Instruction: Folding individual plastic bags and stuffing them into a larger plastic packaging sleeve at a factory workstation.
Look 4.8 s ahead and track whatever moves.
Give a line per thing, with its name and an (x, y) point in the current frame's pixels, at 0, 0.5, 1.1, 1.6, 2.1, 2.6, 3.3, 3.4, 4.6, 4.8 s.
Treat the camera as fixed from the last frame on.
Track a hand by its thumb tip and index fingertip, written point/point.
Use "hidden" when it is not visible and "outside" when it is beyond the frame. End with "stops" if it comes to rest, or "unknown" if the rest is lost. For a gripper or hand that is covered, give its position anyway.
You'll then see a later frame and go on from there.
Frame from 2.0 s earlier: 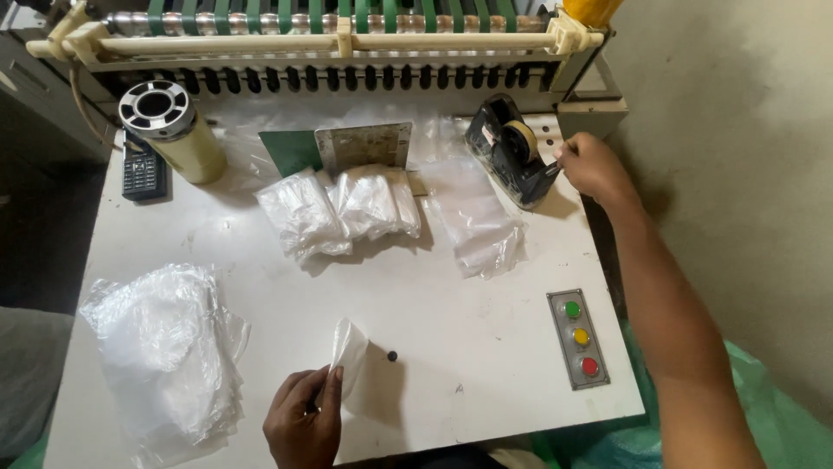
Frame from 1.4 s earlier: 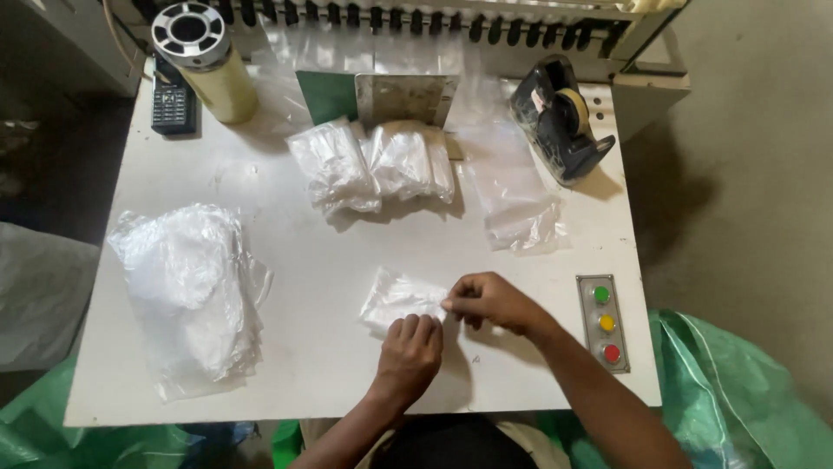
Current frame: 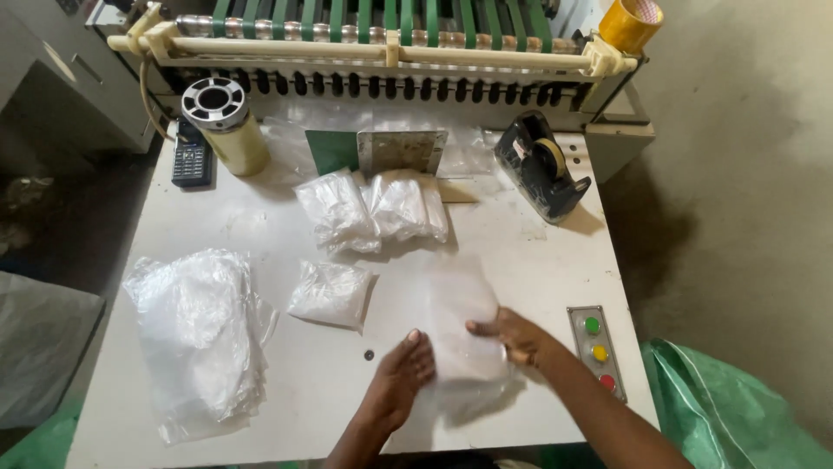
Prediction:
stack of clear plastic bags: (465, 332) (440, 377) (420, 336) (428, 367) (458, 349) (557, 335) (507, 346) (499, 350) (455, 311) (432, 325)
clear plastic packaging sleeve: hidden hidden hidden hidden (200, 340) (455, 357) (450, 325) (453, 327) (458, 287) (426, 319)
left hand: (413, 335)/(431, 334) (428, 360)/(429, 350) (382, 342)/(360, 322) (399, 360)/(397, 345) (191, 364)/(188, 365) (425, 331)/(452, 341) (423, 330)/(421, 332) (427, 334)/(424, 336) (444, 322)/(446, 319) (472, 350)/(477, 350)
right hand: (466, 325)/(458, 320) (449, 382)/(437, 364) (422, 365)/(412, 333) (425, 371)/(418, 357) (463, 357)/(453, 338) (563, 342)/(567, 322) (514, 348)/(511, 325) (505, 354)/(497, 328) (477, 333)/(468, 313) (459, 327)/(454, 324)

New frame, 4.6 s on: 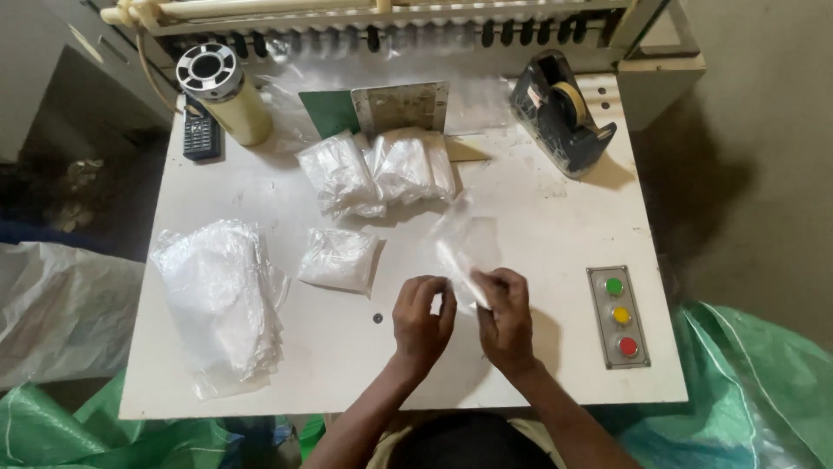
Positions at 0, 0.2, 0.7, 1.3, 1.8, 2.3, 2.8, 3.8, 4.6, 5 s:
small packet of folded plastic bags: (340, 259) (340, 259) (340, 259) (340, 259) (340, 259) (340, 259) (340, 259) (340, 259) (344, 291) (347, 210)
stack of clear plastic bags: (463, 275) (440, 289) (407, 302) (434, 299) (454, 359) (453, 386) (394, 324) (446, 313) (467, 330) (416, 181)
clear plastic packaging sleeve: (462, 250) (431, 283) (422, 310) (440, 302) (450, 347) (450, 380) hidden hidden hidden hidden
left hand: (446, 286)/(448, 283) (475, 314)/(480, 314) (442, 310)/(458, 288) (453, 334)/(460, 337) (426, 331)/(418, 313) (439, 357)/(432, 360) (377, 329)/(375, 337) (452, 322)/(448, 329) (337, 301)/(338, 277) (349, 203)/(336, 195)
right hand: (483, 297)/(473, 276) (467, 291)/(463, 288) (465, 293)/(439, 286) (509, 304)/(503, 265) (463, 329)/(460, 307) (448, 355)/(457, 350) (596, 147)/(592, 153) (450, 310)/(457, 330) (469, 323)/(481, 287) (424, 177)/(445, 139)

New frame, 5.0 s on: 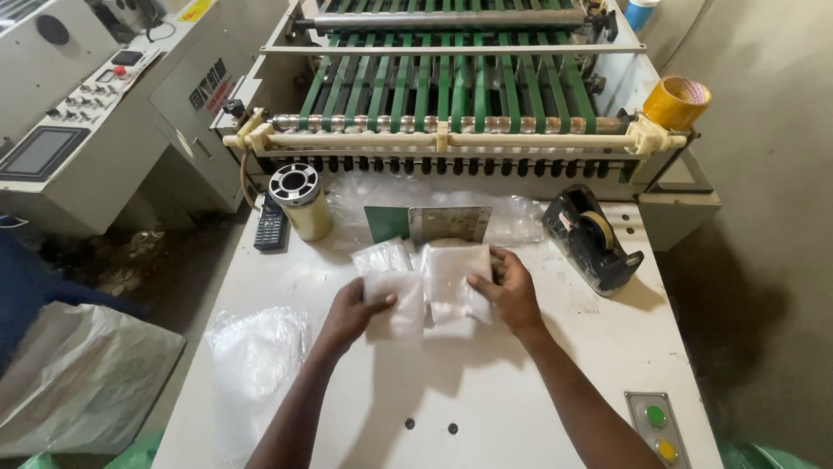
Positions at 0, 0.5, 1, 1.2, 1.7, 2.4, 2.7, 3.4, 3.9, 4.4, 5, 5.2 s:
small packet of folded plastic bags: (393, 304) (387, 269) (401, 277) (401, 277) (401, 277) hidden hidden hidden hidden hidden hidden hidden
stack of clear plastic bags: (457, 281) (454, 264) (457, 272) (457, 272) (457, 272) hidden hidden hidden hidden hidden hidden hidden
stack of clear plastic bags: (368, 203) (368, 203) (368, 203) (368, 203) (368, 203) (368, 203) (382, 191) (291, 274) (455, 439) (469, 415) (449, 430) (445, 418)
stack of clear plastic bags: (501, 218) (501, 218) (501, 218) (501, 218) (501, 218) (501, 218) (484, 204) (543, 275) (553, 304) stops
left hand: (396, 298)/(384, 288) (415, 267)/(412, 245) (377, 243)/(346, 241) (358, 214)/(329, 220) (329, 213)/(338, 221) (331, 185)/(340, 220) (379, 178)/(361, 207) (295, 292)/(289, 301) (391, 377)/(431, 390) (454, 426)/(450, 412) (424, 419)/(421, 389) (408, 398)/(389, 377)
right hand: (467, 281)/(487, 247) (428, 271)/(429, 250) (493, 254)/(498, 235) (541, 272)/(542, 267) (539, 274)/(532, 272) (527, 197)/(529, 213) (498, 219)/(520, 204) (549, 341)/(544, 286) (463, 429)/(464, 413) (483, 419)/(488, 404) (455, 461)/(439, 428) (454, 440)/(440, 410)

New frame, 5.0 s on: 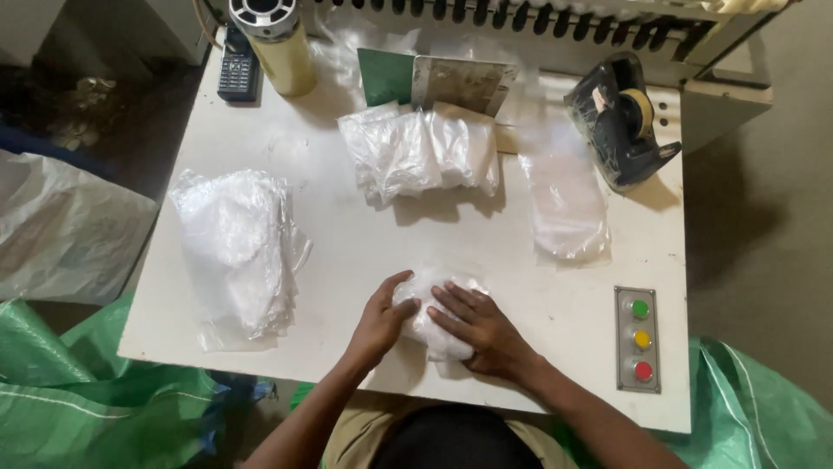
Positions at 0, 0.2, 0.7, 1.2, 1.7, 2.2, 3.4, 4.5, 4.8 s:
stack of clear plastic bags: (440, 314) (438, 302) (455, 311) (487, 318) (581, 308) (482, 324) (501, 333) (491, 300) (502, 264)
clear plastic packaging sleeve: hidden hidden hidden (235, 267) (378, 268) (454, 286) (455, 305) (455, 248) (493, 256)
left hand: (414, 301)/(413, 274) (402, 280)/(381, 258) (456, 304)/(453, 289) (233, 286)/(217, 289) (386, 288)/(397, 267) (434, 294)/(433, 290) (442, 317)/(432, 302) (501, 297)/(503, 294) (507, 328)/(506, 324)
right hand: (442, 342)/(430, 311) (444, 323)/(433, 295) (454, 331)/(473, 284) (476, 333)/(483, 301) (583, 301)/(593, 280) (515, 360)/(479, 330) (498, 340)/(491, 305) (489, 307)/(488, 300) (504, 297)/(495, 291)

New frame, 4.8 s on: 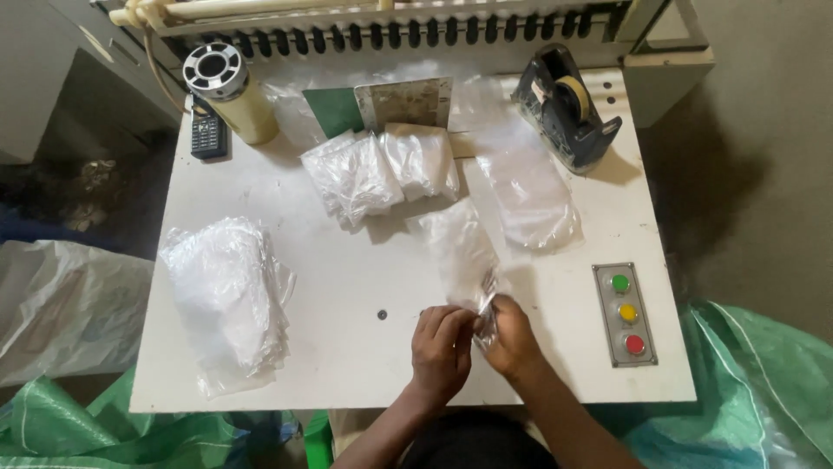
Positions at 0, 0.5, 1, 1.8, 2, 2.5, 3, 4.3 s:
stack of clear plastic bags: (465, 261) (403, 305) (388, 322) (378, 325) (419, 336) (430, 370) (431, 379) (404, 304)
clear plastic packaging sleeve: (458, 254) (403, 305) (393, 322) (385, 324) (422, 336) (430, 361) (432, 377) hidden
crumpled clear plastic bag: (487, 317) (462, 338) (510, 277) (516, 269) stops
left hand: (473, 319)/(473, 316) (437, 353)/(444, 337) (418, 314)/(405, 280) (417, 359)/(411, 330) (426, 349)/(435, 340) (413, 330)/(416, 336) (422, 354)/(416, 351) (431, 315)/(431, 317)
right hand: (482, 292)/(472, 288) (432, 306)/(421, 309) (466, 294)/(526, 233) (437, 280)/(426, 263) (444, 341)/(430, 297) (437, 329)/(438, 327) (437, 349)/(437, 346) (449, 296)/(456, 303)

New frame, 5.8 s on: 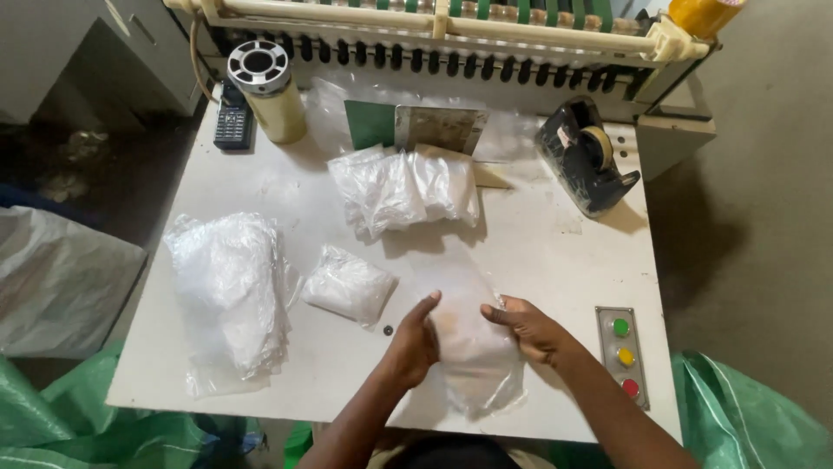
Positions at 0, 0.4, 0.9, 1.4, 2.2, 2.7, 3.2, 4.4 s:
stack of clear plastic bags: (470, 336) (463, 325) (442, 306) (436, 325) (518, 323) (529, 339) (508, 352) (502, 326)
clear plastic packaging sleeve: hidden hidden hidden hidden (239, 279) (478, 323) (515, 304) (486, 314)
left hand: (451, 267)/(448, 294) (450, 325)/(450, 320) (421, 313)/(419, 291) (419, 321)/(409, 308) (264, 294)/(262, 292) (432, 297)/(471, 319) (457, 288)/(453, 297) (455, 328)/(486, 303)
right hand: (472, 309)/(468, 303) (474, 333)/(464, 311) (442, 358)/(444, 309) (436, 354)/(449, 315) (516, 329)/(517, 301) (539, 353)/(534, 318) (521, 370)/(503, 329) (503, 331)/(496, 305)

